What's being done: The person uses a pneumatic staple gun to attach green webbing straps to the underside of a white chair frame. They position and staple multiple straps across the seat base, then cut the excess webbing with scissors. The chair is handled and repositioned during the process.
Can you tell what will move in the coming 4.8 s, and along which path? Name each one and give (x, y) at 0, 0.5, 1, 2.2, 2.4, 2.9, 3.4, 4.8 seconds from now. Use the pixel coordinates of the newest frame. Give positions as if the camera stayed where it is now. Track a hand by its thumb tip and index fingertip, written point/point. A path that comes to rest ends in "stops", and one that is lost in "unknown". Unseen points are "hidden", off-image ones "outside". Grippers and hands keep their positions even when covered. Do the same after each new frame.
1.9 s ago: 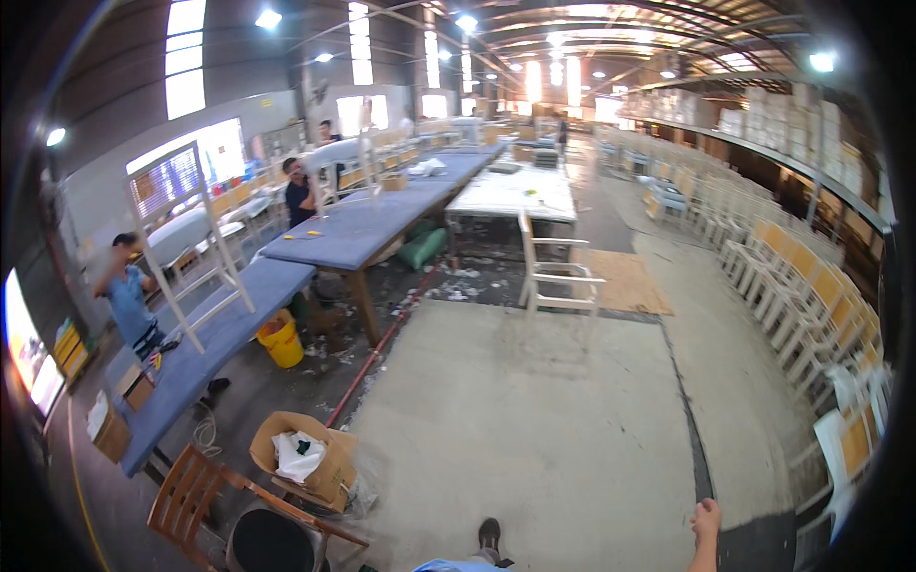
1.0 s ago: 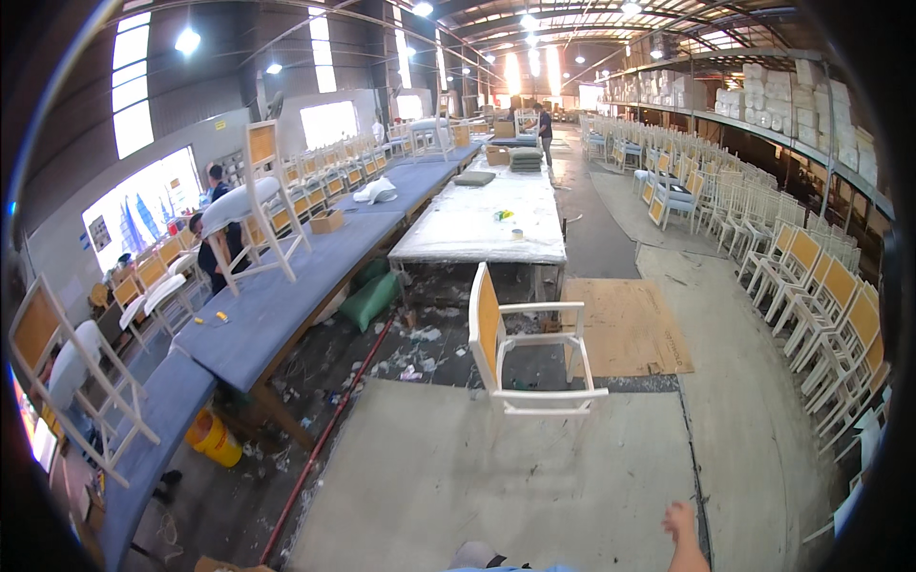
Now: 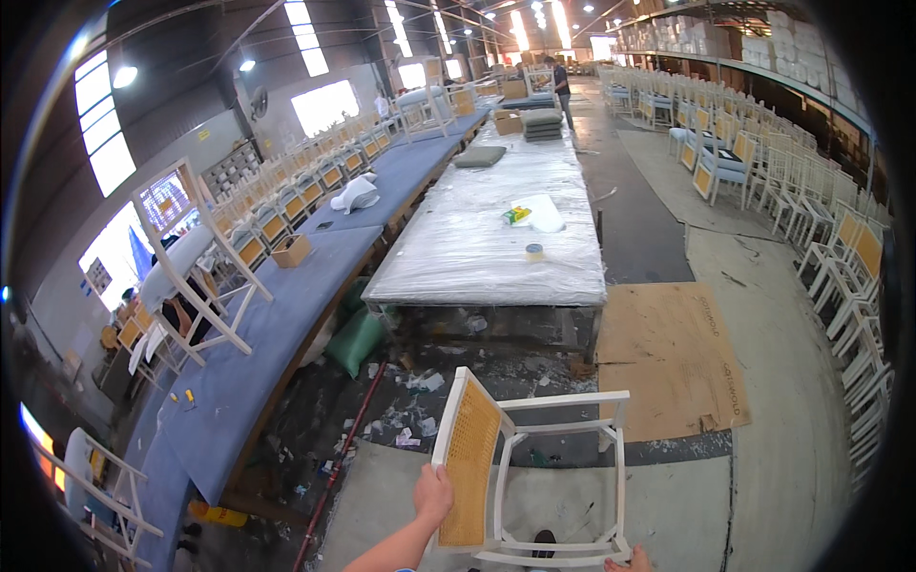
white cane-back armchair frame: (530, 469) (494, 459) (475, 460) outside hidden hidden hidden hidden
left hand: (443, 464)/(433, 468) (389, 452)/(384, 458) (383, 424)/(382, 440) unknown
right hand: (609, 558)/(617, 541) (593, 562)/(607, 542) (557, 557)/(563, 536) outside outside outside unknown

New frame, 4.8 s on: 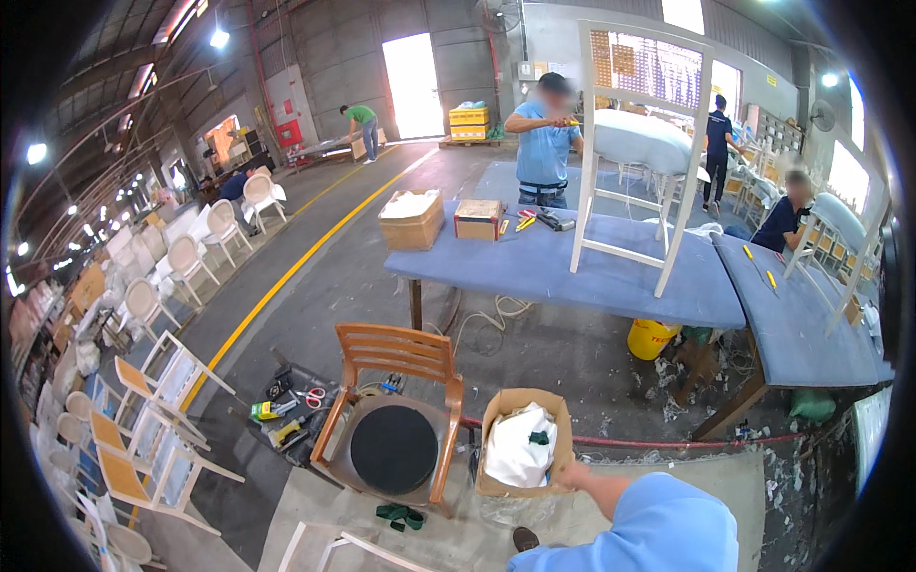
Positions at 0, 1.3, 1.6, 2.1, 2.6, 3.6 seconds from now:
white cane-back armchair frame: (343, 553) outside stops
right hand: (550, 482)/(557, 472) (601, 490)/(602, 489) (579, 491)/(578, 488) (475, 451)/(478, 447) (327, 499)/(324, 497) (313, 535)/(307, 538)

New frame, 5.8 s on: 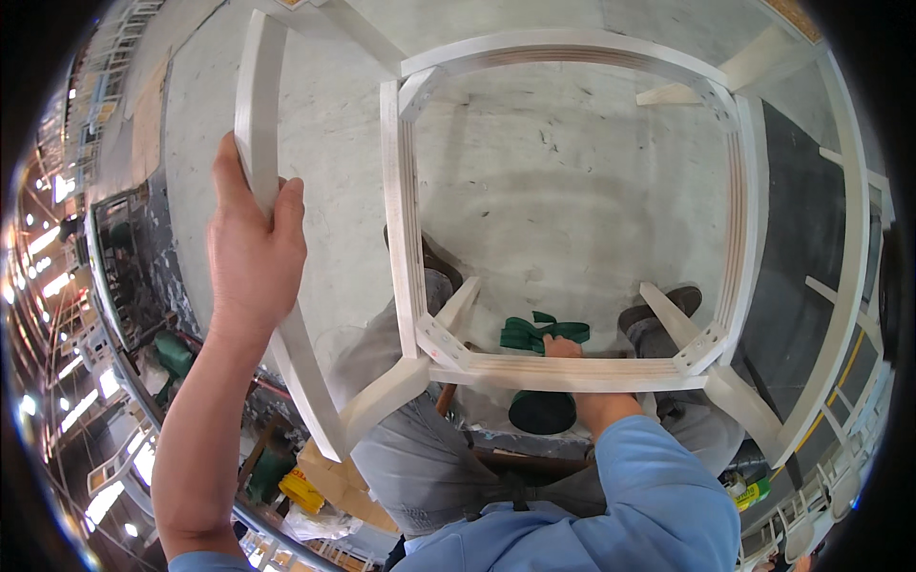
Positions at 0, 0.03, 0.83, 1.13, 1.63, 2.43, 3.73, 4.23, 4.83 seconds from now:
white cane-back armchair frame: (558, 200) (563, 195) (595, 118) (554, 87) (545, 102) (644, 234) stops
green webbing strap: (541, 333) (541, 328) (561, 414) (570, 448) (551, 465) (523, 547) (593, 437) (559, 464) (547, 493)
left hand: (289, 177)/(239, 131) (289, 174)/(240, 128) (366, 306)/(310, 254) (388, 347)/(324, 305) (460, 452)/(411, 450) outside (590, 498)/(578, 469) (538, 518)/(543, 493) (529, 524)/(536, 519)
right hand: (541, 345)/(544, 333) (544, 343)/(548, 335) (623, 461)/(628, 451) (625, 493)/(627, 492) (583, 511)/(575, 502) (528, 504)/(526, 490) (568, 488)/(568, 475) (553, 500)/(550, 490) (554, 531)/(558, 529)

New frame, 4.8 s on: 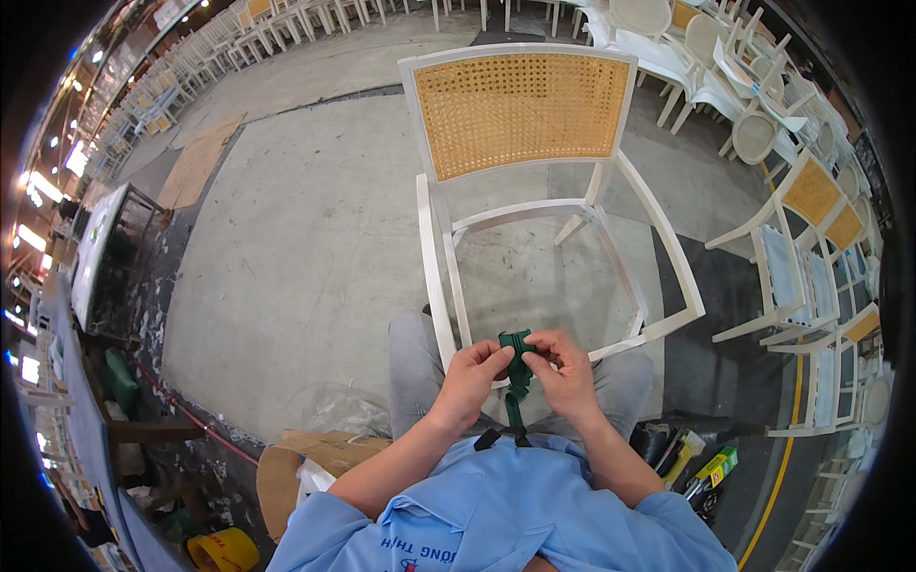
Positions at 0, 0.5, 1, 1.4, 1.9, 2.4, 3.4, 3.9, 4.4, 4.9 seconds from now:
white cane-back armchair frame: (537, 214) (537, 214) (537, 214) (537, 214) (544, 217) (542, 221) (534, 244) (532, 240) (540, 229) (549, 216)
green webbing strap: (517, 365) (512, 370) (508, 376) (499, 354) (505, 302) (497, 303) (493, 320) (483, 311) (497, 312) (501, 307)
yellow pneumatic staple gun: hidden hidden hidden hidden hidden hidden hidden (674, 464) (717, 436) (522, 241)
left hand: (509, 348)/(513, 355) (505, 347)/(508, 349) (502, 352)/(497, 343) (481, 320)/(479, 311) (447, 257)/(437, 254) (479, 246)/(465, 227) (461, 254)/(463, 238) (465, 242)/(458, 224) (469, 244)/(463, 223) (474, 248)/(465, 227)
right hand: (527, 357)/(528, 341) (522, 352)/(520, 337) (519, 344)/(516, 336) (508, 315)/(503, 308) (484, 224)/(485, 223) (471, 229)/(471, 229) (538, 246)/(533, 246) (669, 464)/(673, 466) (707, 431)/(723, 418) (506, 226)/(513, 227)

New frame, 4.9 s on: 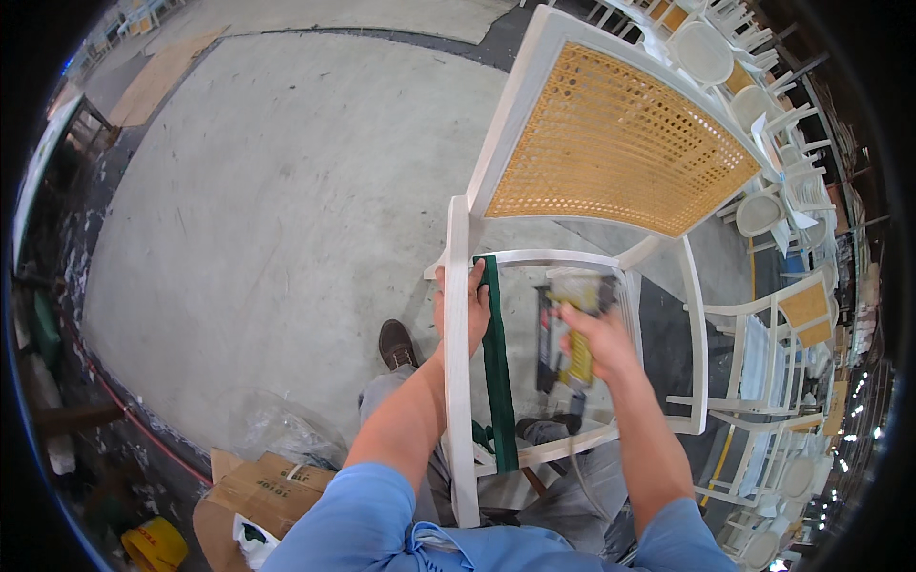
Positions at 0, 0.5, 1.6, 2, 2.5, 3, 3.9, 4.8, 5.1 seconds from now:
white cane-back armchair frame: (572, 265) (584, 269) (585, 264) (582, 263) (580, 264) (568, 267) (614, 330) (624, 279) (633, 274)
green webbing strap: (497, 365) (495, 364) (499, 365) (499, 367) (498, 367) (495, 363) (678, 566) (678, 566) (589, 412)
yellow pneumatic staple gun: (572, 332) (521, 290) (516, 290) (514, 292) (518, 293) (638, 366) (634, 544) stops
left hand: (484, 288)/(480, 260) (491, 294)/(489, 263) (490, 292)/(484, 269) (487, 292)/(481, 272) (483, 290)/(478, 274) (463, 274)/(459, 259) (444, 387)/(475, 394) (464, 329)/(472, 335) (529, 412)/(500, 394)
right hand: (561, 308)/(562, 303) (502, 267)/(508, 269) (494, 270)/(498, 275) (490, 274)/(494, 278) (496, 274)/(502, 277) (624, 347)/(623, 333) (651, 522)/(641, 523) (618, 484)/(632, 469) (572, 473)/(585, 463)

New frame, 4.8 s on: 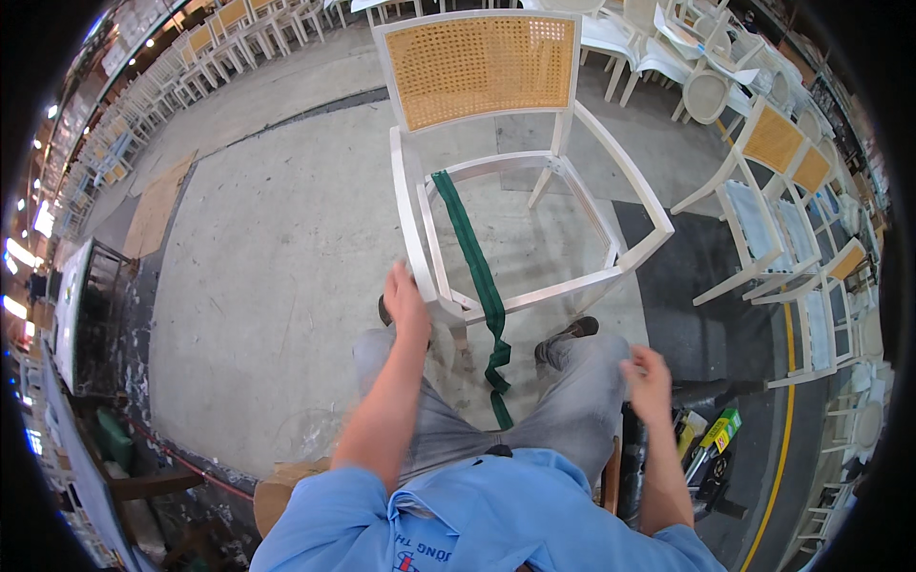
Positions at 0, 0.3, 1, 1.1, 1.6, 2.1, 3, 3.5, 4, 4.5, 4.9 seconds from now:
white cane-back armchair frame: (508, 179) (512, 172) (512, 172) (512, 172) (512, 172) (512, 172) (512, 172) (512, 172) (512, 172) (512, 172) (545, 198)
green webbing strap: (478, 272) (493, 271) (481, 265) (473, 264) (471, 258) (478, 245) (470, 244) (464, 263) (464, 258) (459, 248) (483, 238)
left hand: (400, 262)/(412, 268) (508, 329)/(489, 330) (519, 378)/(515, 386) (513, 380)/(507, 388) (493, 328)/(506, 340) (497, 313)/(512, 322) (478, 344)/(484, 352) (443, 312)/(448, 312) (473, 310)/(478, 313) (465, 313)/(470, 316) (470, 307)/(474, 310)
right hand: (622, 367)/(633, 348) (567, 369)/(578, 357) (490, 331)/(498, 337) (483, 331)/(487, 342) (490, 363)/(488, 363) (520, 333)/(521, 330) (479, 324)/(476, 325) (482, 342)/(482, 340) (479, 308)/(475, 316) (468, 284)/(461, 295) (504, 352)/(507, 369)

